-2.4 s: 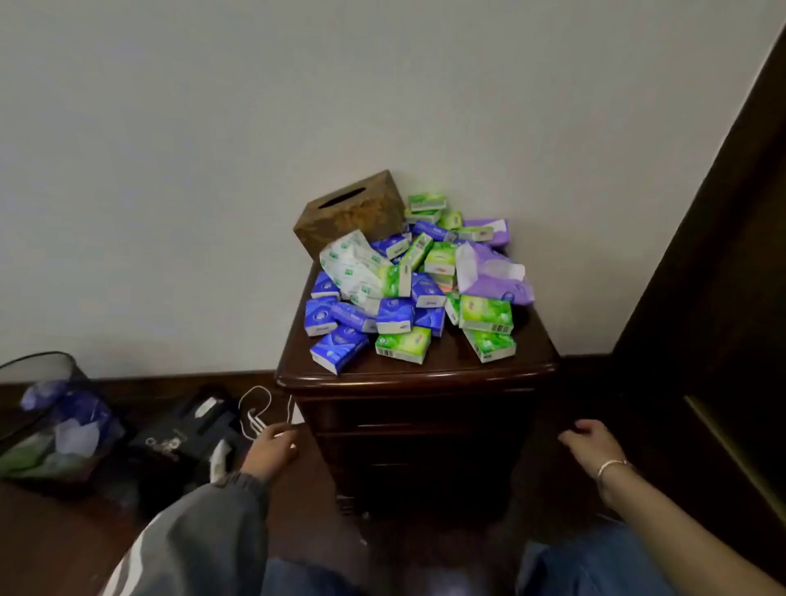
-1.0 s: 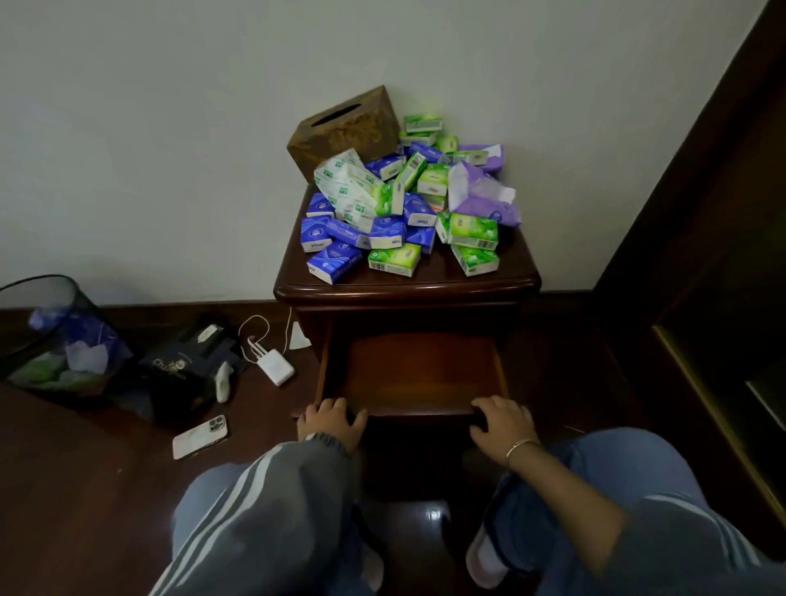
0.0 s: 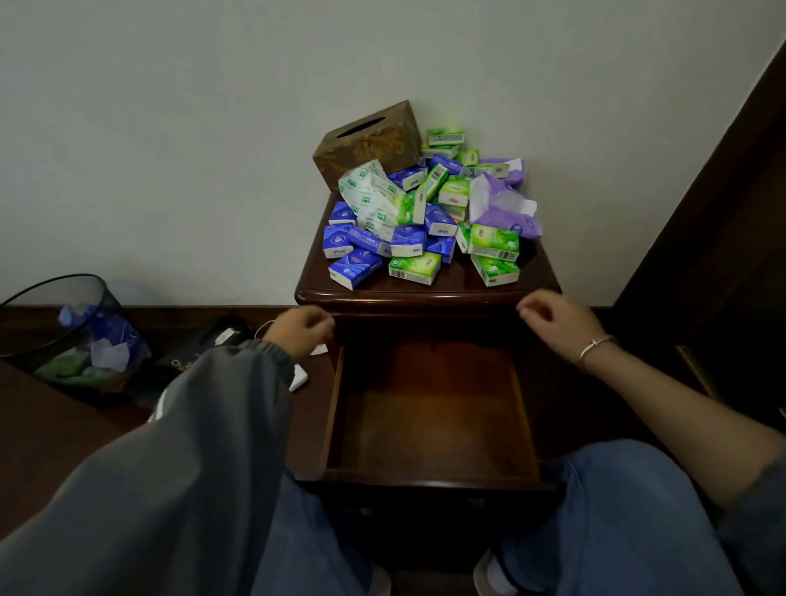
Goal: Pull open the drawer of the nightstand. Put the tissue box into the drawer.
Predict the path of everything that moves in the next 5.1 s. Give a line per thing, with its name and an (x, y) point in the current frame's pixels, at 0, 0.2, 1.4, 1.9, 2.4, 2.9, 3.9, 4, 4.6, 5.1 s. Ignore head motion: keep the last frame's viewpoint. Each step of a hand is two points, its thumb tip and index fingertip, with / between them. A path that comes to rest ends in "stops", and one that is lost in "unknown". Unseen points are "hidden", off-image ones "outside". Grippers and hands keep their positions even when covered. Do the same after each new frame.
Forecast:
pair of blue tissue packs: (360, 257) (360, 257) (373, 248) (363, 240) (385, 396) (401, 427) (382, 465) (385, 465) (376, 446) (384, 459)
pair of green tissue packs: (495, 254) (495, 254) (488, 250) (502, 249) (497, 342) (482, 402) stops
left hand: (331, 321)/(332, 326) (343, 266)/(331, 252) (390, 258)/(366, 236) (380, 251)/(354, 226) (395, 399)/(387, 373) (415, 438)/(401, 408) (380, 466)/(393, 443) (380, 466)/(400, 443) (376, 437)/(365, 414) (379, 459)/(402, 448)
right hand: (523, 312)/(518, 311) (506, 268)/(517, 241) (475, 272)/(484, 235) (491, 262)/(505, 233) (491, 354)/(496, 321) (477, 410)/(477, 384) (474, 406)/(475, 383) stops

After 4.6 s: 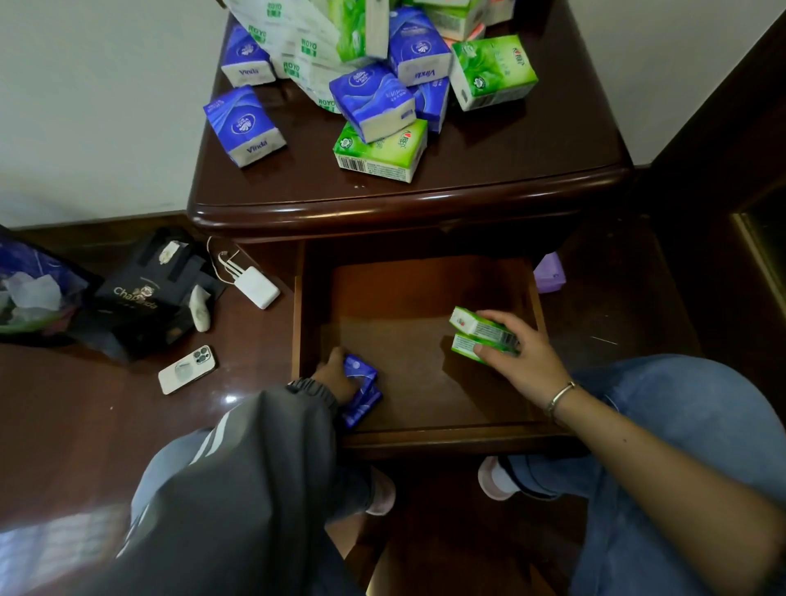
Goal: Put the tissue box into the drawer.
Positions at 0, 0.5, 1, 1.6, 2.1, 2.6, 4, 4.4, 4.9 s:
pair of blue tissue packs: (360, 390) (370, 407) (335, 401) stops
pair of green tissue packs: (483, 337) (484, 337) (439, 347) (341, 341) (349, 335) (374, 346) (342, 336) (329, 338) (330, 345)
left hand: (359, 378)/(344, 348) (365, 405)/(392, 385) (357, 361)/(356, 335) (302, 341)/(301, 330) (303, 337)/(301, 328) stops
right hand: (475, 347)/(476, 311) (477, 348)/(477, 314) (434, 360)/(430, 325) (348, 339)/(343, 316) (350, 320)/(358, 304) (389, 351)/(396, 366) (345, 338)/(356, 334) (335, 333)/(342, 320) (335, 334)/(345, 318)

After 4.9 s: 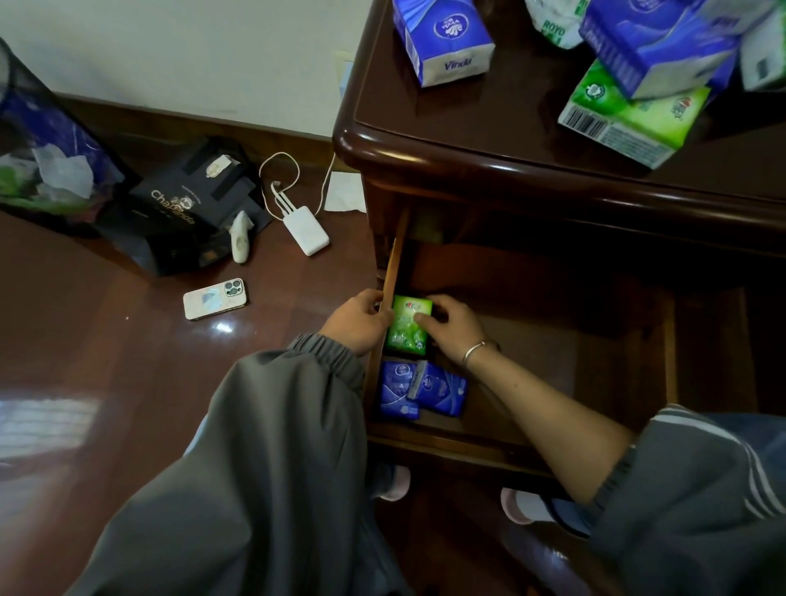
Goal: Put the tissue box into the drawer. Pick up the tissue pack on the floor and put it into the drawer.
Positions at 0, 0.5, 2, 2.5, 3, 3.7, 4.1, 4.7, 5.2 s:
purple soft tissue pack: (643, 300) (643, 300) (643, 300) (643, 300) (645, 289) (713, 335) outside outside (485, 311)
blue tissue pack: (655, 43) (655, 43) (655, 43) (655, 43) (655, 43) (655, 43) (655, 43) (655, 43) (646, 18)
left hand: (391, 308)/(387, 295) (391, 308)/(387, 298) (435, 320)/(417, 279) (764, 390)/(757, 375) (637, 325)/(641, 304) (703, 331)/(701, 324) outside outside (458, 310)/(439, 255)
right hand: (414, 314)/(424, 296) (441, 404)/(438, 378) (640, 399)/(621, 385) outside (677, 391)/(703, 372) (707, 373)/(716, 368) outside outside (634, 36)/outside

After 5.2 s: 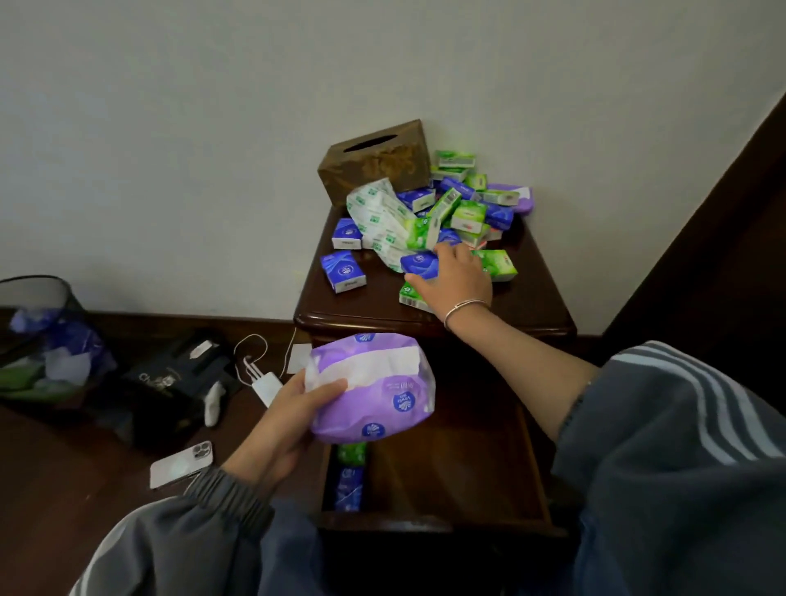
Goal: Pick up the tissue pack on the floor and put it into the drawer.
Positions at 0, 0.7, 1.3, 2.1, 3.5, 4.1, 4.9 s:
purple soft tissue pack: (370, 387) (354, 396) (343, 417) (413, 441) (473, 400) stops
blue tissue pack: (420, 264) (423, 287) (419, 300) (525, 436) (546, 428) (426, 448) (405, 453)
green tissue pack: (414, 297) hidden hidden (498, 440) (520, 428) (409, 455) (381, 445)
left hand: (351, 382)/(346, 365) (333, 396)/(330, 379) (321, 415)/(318, 396) (394, 429)/(396, 430) (460, 417)/(456, 395) (336, 434)/(325, 427) (331, 425)/(329, 422)
right hand: (409, 273)/(437, 249) (418, 300)/(431, 274) (411, 311)/(436, 282) (513, 438)/(505, 440) (532, 426)/(541, 424) (415, 451)/(424, 448) (400, 451)/(401, 456)

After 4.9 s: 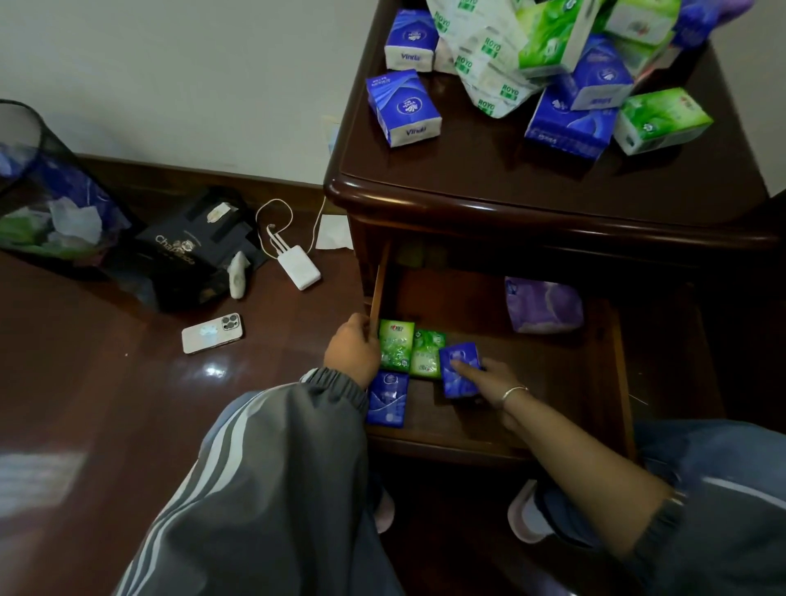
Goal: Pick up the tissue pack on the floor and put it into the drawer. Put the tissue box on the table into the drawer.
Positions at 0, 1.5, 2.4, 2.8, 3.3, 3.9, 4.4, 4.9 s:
blue tissue pack: (461, 370) (430, 414) stops
blue tissue pack: (403, 107) (403, 107) (411, 120) (402, 125) (396, 128) (395, 115) hidden hidden
green tissue pack: (555, 34) (555, 34) (555, 34) (555, 34) (529, 84) (563, 43) (458, 148) (395, 150)
pair of blue tissue packs: (582, 98) (582, 98) (637, 75) (751, 79) hidden hidden hidden (663, 98)
left hand: (372, 329)/(368, 322) (307, 164)/(296, 148) (448, 135)/(384, 93) (441, 140)/(371, 88) (435, 143)/(371, 92) (441, 133)/(368, 86) (475, 109)/(443, 126) (402, 116)/(379, 126)
right hand: (452, 363)/(452, 367) (691, 191)/(691, 163) (541, 152)/(589, 89) (564, 128)/(598, 105) (502, 105)/(570, 48) (548, 44)/(598, 16) (553, 101)/(526, 127) (542, 170)/(587, 89)

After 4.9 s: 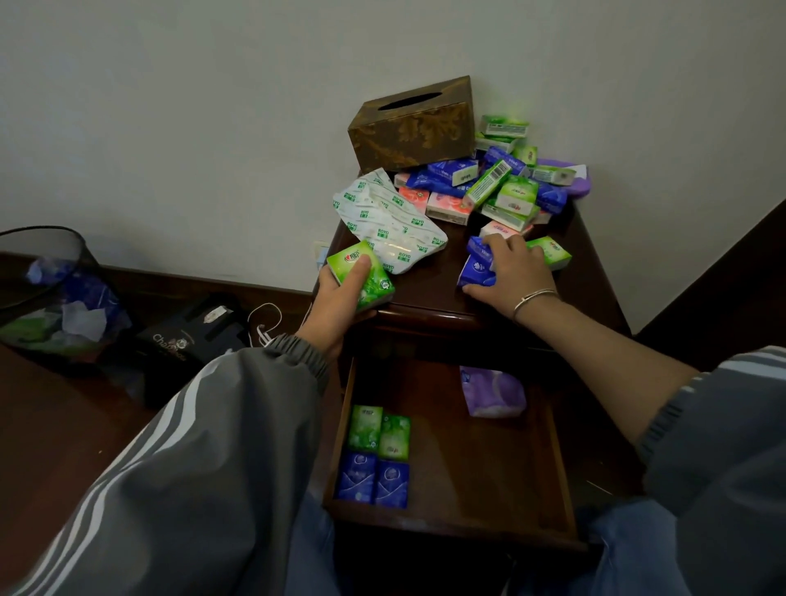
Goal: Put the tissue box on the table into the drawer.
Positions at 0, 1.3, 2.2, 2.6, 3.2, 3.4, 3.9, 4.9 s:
green tissue pack: (361, 275) (321, 401) (324, 399) (334, 403) (334, 402) (334, 401) (338, 405) (371, 414)
pair of blue tissue packs: (480, 264) (395, 481) (416, 459) (421, 480) (405, 484) (432, 470) (423, 486) (420, 483)
left hand: (365, 256)/(351, 259) (321, 384)/(318, 395) (329, 384)/(326, 396) (338, 388)/(330, 396) (336, 389)/(329, 398) (338, 387)/(333, 396) (340, 390)/(334, 400) (374, 397)/(364, 404)
right hand: (464, 288)/(487, 239) (405, 480)/(414, 472) (434, 444)/(449, 422) (425, 488)/(446, 479) (404, 487)/(407, 464) (436, 475)/(453, 472) (428, 506)/(434, 503) (378, 416)/(381, 411)

